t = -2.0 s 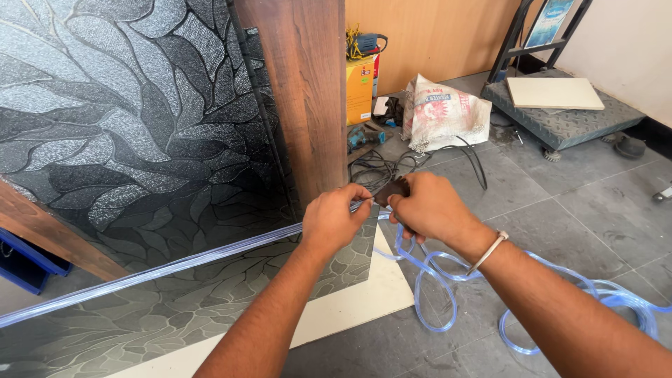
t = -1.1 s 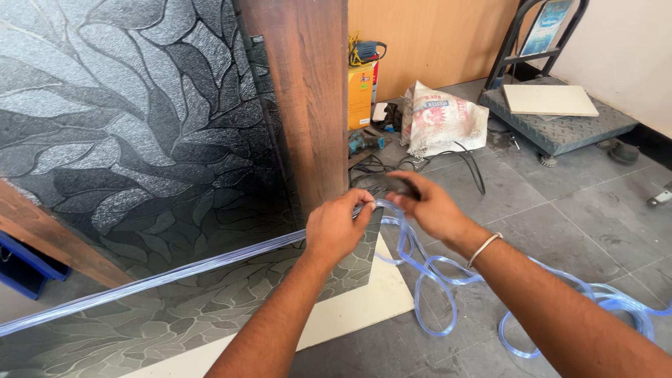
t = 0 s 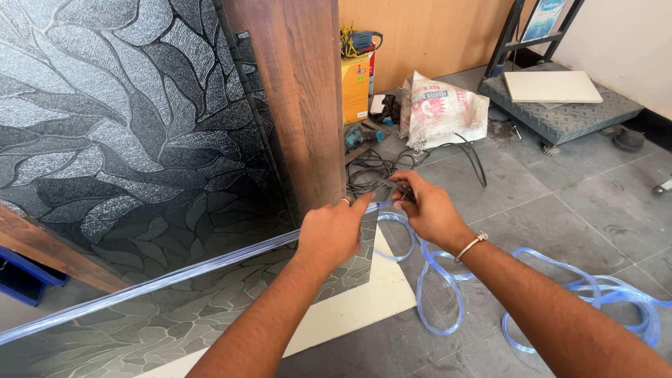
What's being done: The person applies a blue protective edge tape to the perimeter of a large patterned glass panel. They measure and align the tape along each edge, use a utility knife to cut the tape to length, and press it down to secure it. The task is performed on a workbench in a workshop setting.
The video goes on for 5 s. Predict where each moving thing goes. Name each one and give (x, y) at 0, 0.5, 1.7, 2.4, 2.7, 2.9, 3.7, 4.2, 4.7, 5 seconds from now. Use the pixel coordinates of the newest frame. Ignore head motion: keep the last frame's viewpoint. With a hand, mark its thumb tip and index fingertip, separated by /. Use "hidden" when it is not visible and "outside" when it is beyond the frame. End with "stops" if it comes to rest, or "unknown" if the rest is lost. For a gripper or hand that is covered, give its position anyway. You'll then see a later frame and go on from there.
patterned dark glass panel: (194, 313) (196, 313) (147, 314) (188, 308) (170, 320) (171, 315) outside outside hidden hidden
long blue edge tape strip: (412, 229) (403, 232) (377, 225) (382, 213) (386, 224) (397, 214) hidden outside hidden hidden
dark utility knife: (399, 188) (415, 190) outside stops
left hand: (351, 236)/(368, 196) (363, 234)/(367, 207) (348, 245)/(346, 203) (112, 321)/(105, 289) (51, 342)/(32, 334) (33, 348)/(18, 339) (116, 192)/(84, 190) (158, 171)/(144, 173) unknown
right hand: (396, 204)/(394, 178) (407, 201)/(408, 178) (377, 89)/(371, 63) (360, 222)/(363, 217) (361, 231)/(360, 226) (371, 222)/(373, 216) unknown

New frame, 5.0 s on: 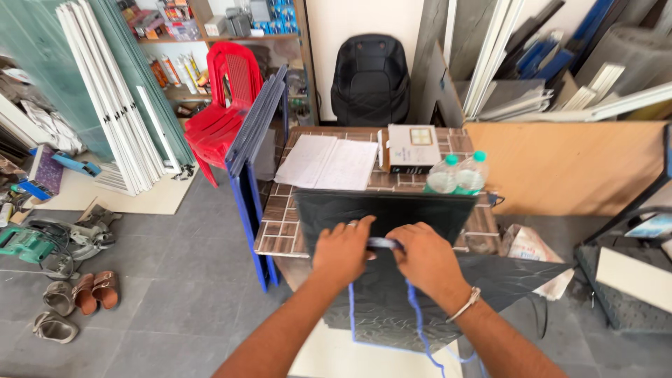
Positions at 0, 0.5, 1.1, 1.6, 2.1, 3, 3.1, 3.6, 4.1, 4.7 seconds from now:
patterned dark glass panel: (404, 299) (431, 306) (442, 294) (435, 296) (444, 295) (447, 297) (446, 299) (447, 298) (434, 290) (438, 285)
long blue edge tape strip: (413, 294) (479, 289) (515, 233) (582, 264) (562, 230) (549, 242) (549, 239) (544, 260) (543, 250) (539, 254)
left hand: (374, 259)/(372, 215) (360, 258)/(359, 217) (389, 259)/(388, 221) (393, 257)/(398, 220) (430, 259)/(434, 222) (451, 260)/(444, 234) (456, 262)/(446, 234) (463, 263)/(464, 234) (498, 265)/(504, 231) (519, 263)/(525, 232)
right hand: (396, 249)/(391, 241) (509, 292)/(495, 300) (525, 231)/(524, 229) (590, 264)/(584, 262) (581, 230)/(574, 226) (572, 248)/(569, 240) (574, 245)/(571, 235) (557, 262)/(553, 251) (564, 254)/(558, 245) (552, 257)/(546, 246)

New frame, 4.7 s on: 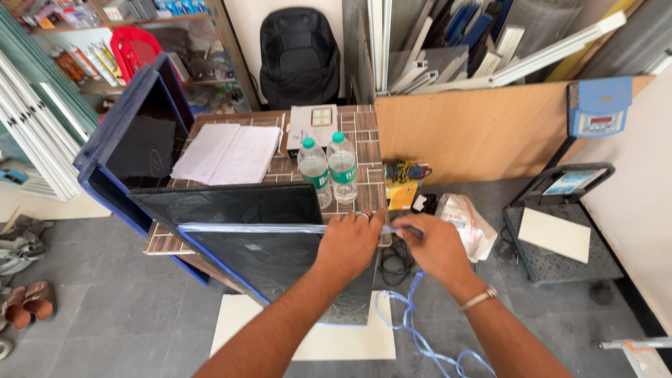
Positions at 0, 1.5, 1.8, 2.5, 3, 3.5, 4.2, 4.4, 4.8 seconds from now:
patterned dark glass panel: (294, 271) (285, 249) (285, 261) (276, 273) stops
long blue edge tape strip: (391, 230) (395, 243) (397, 250) (394, 250) (395, 248) (373, 302) (369, 306) stops
dark utility knife: hidden hidden (449, 241) (384, 263) (386, 259) (390, 239) stops
left hand: (376, 240)/(379, 210) (374, 249)/(369, 216) (370, 258)/(363, 237) (373, 243)/(374, 234) stops
right hand: (401, 232)/(397, 222) (393, 247)/(395, 231) (448, 250)/(445, 239) (378, 276)/(390, 267) (381, 271)/(392, 268) (386, 263)/(399, 259) stops

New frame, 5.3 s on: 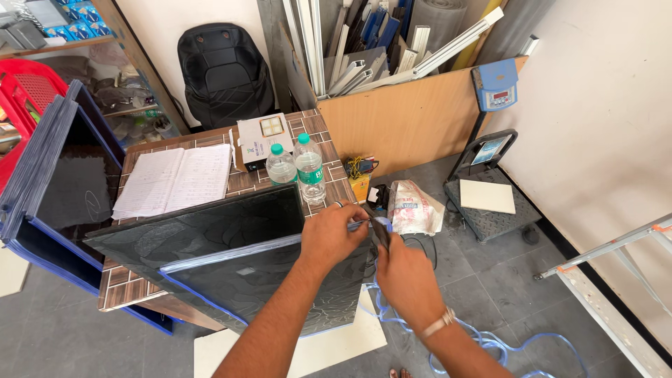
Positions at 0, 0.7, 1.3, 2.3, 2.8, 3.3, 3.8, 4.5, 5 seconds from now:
long blue edge tape strip: (378, 292) (387, 259) (378, 259) (373, 260) (377, 270) (376, 256) (372, 259) (374, 259) (381, 242)
dark utility knife: (379, 231) (388, 218) (388, 225) (381, 224) (380, 218) (385, 227) (380, 220) (381, 225) (399, 203)
right hand: (380, 246)/(390, 239) (385, 230)/(382, 213) (392, 239)/(394, 235) (382, 239)/(393, 232) (383, 235)/(394, 227) (382, 238)/(394, 229) (381, 235)/(393, 228) (380, 236)/(391, 235) (399, 209)/(401, 196)

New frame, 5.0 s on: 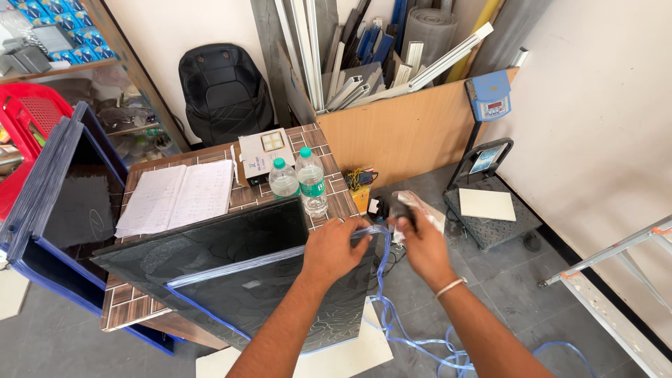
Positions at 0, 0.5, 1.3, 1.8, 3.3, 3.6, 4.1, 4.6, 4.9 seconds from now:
long blue edge tape strip: (385, 252) (387, 254) (380, 265) (381, 273) (383, 249) (383, 247) (386, 253) (382, 236) (386, 236)
dark utility knife: (401, 212) (390, 219) (390, 234) (387, 239) (403, 217) (382, 234) (346, 224) (341, 221) (341, 221)
left hand: (368, 238)/(363, 229) (367, 235)/(362, 222) (368, 236)/(364, 229) (372, 239)/(367, 231) (367, 237)/(360, 230) (368, 243)/(360, 233) (367, 257)/(363, 234) stops
right hand: (401, 219)/(403, 205) (387, 228)/(385, 214) (390, 246)/(398, 245) (384, 249)/(398, 244) (406, 220)/(400, 221) (379, 241)/(380, 233) (359, 222)/(358, 222) (391, 240)/(390, 232) (397, 237)/(394, 229)

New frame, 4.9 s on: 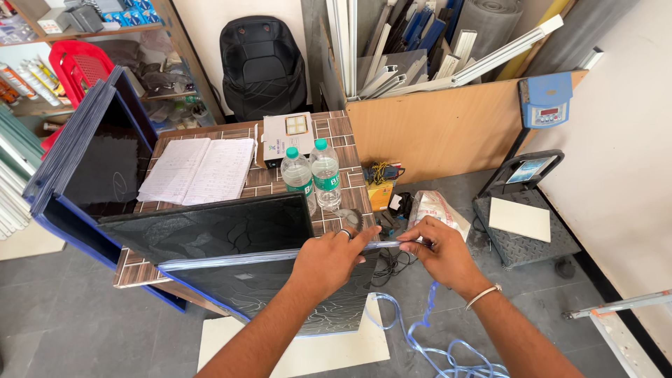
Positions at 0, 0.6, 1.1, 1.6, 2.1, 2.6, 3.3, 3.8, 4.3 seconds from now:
patterned dark glass panel: (278, 288) (276, 289) (279, 289) (275, 297) (291, 297) (307, 294) (275, 316) (231, 342) (193, 361)
long blue edge tape strip: (391, 245) (388, 251) (386, 262) (385, 269) (383, 267) (380, 256) (326, 286) (175, 348) (141, 357)
left hand: (363, 261)/(375, 226) (363, 260)/(380, 227) (364, 263)/(360, 245) (348, 274)/(342, 254) (299, 273)/(285, 263) (284, 284)/(260, 280) (232, 322)/(213, 319) (129, 361)/(100, 347) (116, 361)/(94, 355)
right hand: (402, 248)/(401, 239) (394, 256)/(393, 252) (370, 270)/(371, 262) (357, 285)/(362, 278) (353, 285)/(365, 284) (370, 278)/(378, 268) (324, 301)/(332, 289) (183, 348)/(184, 344) (142, 361)/(144, 358)

